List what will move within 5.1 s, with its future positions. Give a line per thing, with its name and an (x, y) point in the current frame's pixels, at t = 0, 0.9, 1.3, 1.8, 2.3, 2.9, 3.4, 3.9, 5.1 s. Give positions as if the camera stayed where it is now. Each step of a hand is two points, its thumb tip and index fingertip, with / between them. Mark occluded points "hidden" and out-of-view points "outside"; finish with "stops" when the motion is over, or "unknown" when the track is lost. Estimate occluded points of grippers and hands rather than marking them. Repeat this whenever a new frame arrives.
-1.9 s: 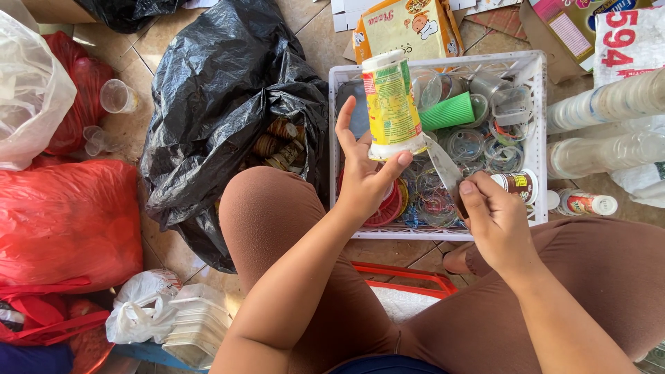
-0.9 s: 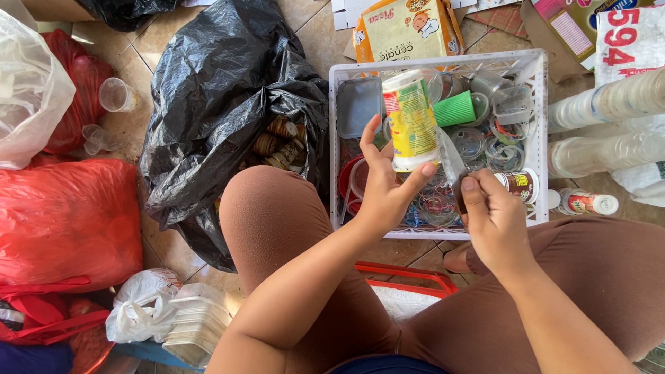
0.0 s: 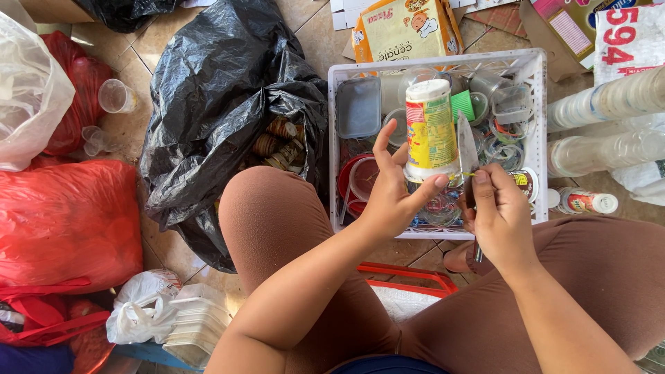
yellow printed plastic cup: (430, 132) (451, 151) (431, 131) (449, 144) (477, 170) (457, 171) (380, 132) (378, 140) (363, 123)
metal knife: (471, 182) (504, 182) (506, 184) (506, 171) (519, 167) (507, 167) (462, 191) (463, 195) (452, 198)
left hand: (446, 182)/(393, 121) (457, 206)/(405, 135) (445, 187)/(385, 124) (450, 214)/(402, 127) (463, 228)/(431, 136) (450, 212)/(453, 158) (393, 174)/(371, 104) (385, 181)/(369, 106) (378, 164)/(349, 96)
right hand: (485, 171)/(465, 196) (475, 184)/(481, 178) (479, 185)/(482, 184) (486, 184)/(494, 148) (483, 199)/(515, 145) (500, 194)/(519, 139) (468, 194)/(461, 170) (466, 201)/(457, 179) (460, 204)/(448, 186)

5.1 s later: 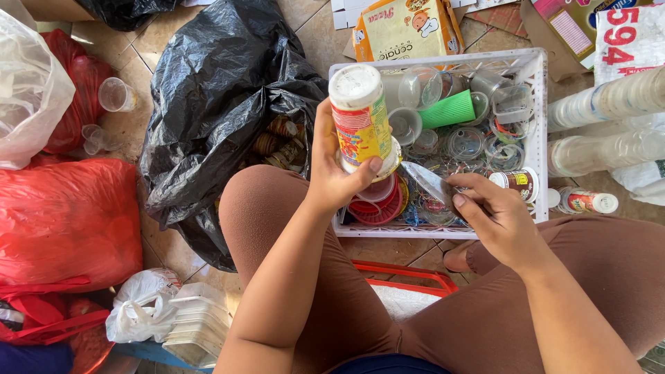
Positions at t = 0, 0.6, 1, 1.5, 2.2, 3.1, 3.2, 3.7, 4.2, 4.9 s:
yellow printed plastic cup: (363, 123) (369, 123) (368, 119) (371, 118) (372, 115) (382, 120) (387, 123) (408, 137) (404, 134) (411, 135)
metal knife: (452, 197) (453, 198) (454, 196) (455, 192) (453, 190) (455, 191) (454, 189) (458, 188) (454, 189) (459, 183)
left hand: (378, 163)/(349, 95) (388, 164)/(357, 98) (384, 151)/(361, 102) (386, 143)/(364, 111) (384, 129)/(368, 107) (385, 132)/(381, 119) (391, 134)/(386, 120) (418, 154)/(396, 126) (417, 154)/(386, 125) (404, 156)/(385, 122)
right hand: (459, 204)/(448, 186) (459, 198)/(444, 184) (461, 194)/(445, 181) (463, 191)/(449, 179) (460, 188)/(448, 177) (464, 182)/(450, 173) (463, 182)/(449, 172) (465, 179)/(449, 168) (462, 179)/(450, 169) (470, 174)/(459, 164)

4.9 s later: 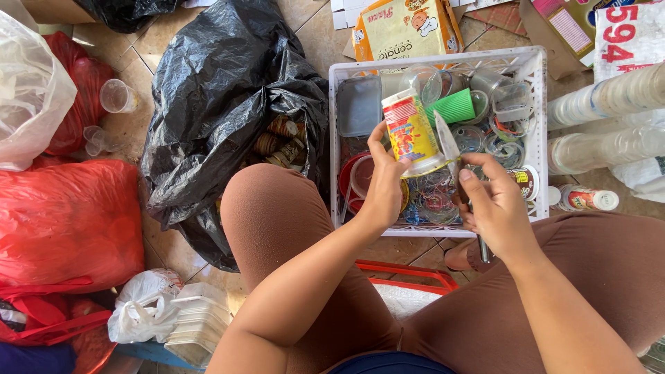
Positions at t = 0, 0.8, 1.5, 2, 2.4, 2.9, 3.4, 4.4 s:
yellow printed plastic cup: (412, 133) (426, 140) (401, 125) (416, 136) (394, 119) (413, 132) (422, 117) (425, 125)
left hand: (404, 154)/(385, 120) (435, 171)/(400, 128) (415, 153)/(371, 119) (435, 167)/(385, 123) (411, 145)/(363, 115) (434, 160)/(388, 119) (422, 157)/(382, 112) (436, 167)/(391, 118)
right hand: (470, 172)/(459, 162) (472, 170)/(469, 146) (459, 181)/(454, 151) (464, 177)/(460, 148) (454, 183)/(449, 152) (461, 172)/(459, 142) (467, 170)/(464, 139) (469, 171)/(466, 141)

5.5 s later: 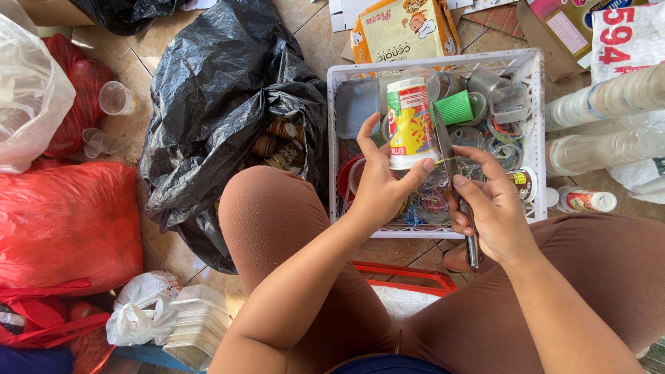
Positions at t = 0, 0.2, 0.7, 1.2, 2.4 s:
yellow printed plastic cup: (412, 124) (417, 128) (418, 130) (404, 122) (458, 169)
metal knife: (453, 179) (456, 181) (456, 182) (467, 176) (514, 173)
left hand: (432, 166)/(379, 116) (438, 173)/(383, 119) (441, 175)/(384, 118) (402, 143)/(378, 123) (432, 204)/(436, 133)
right hand: (459, 177)/(456, 146) (461, 176)/(457, 146) (460, 175)/(458, 146) (472, 169)/(472, 137) (491, 184)/(516, 131)

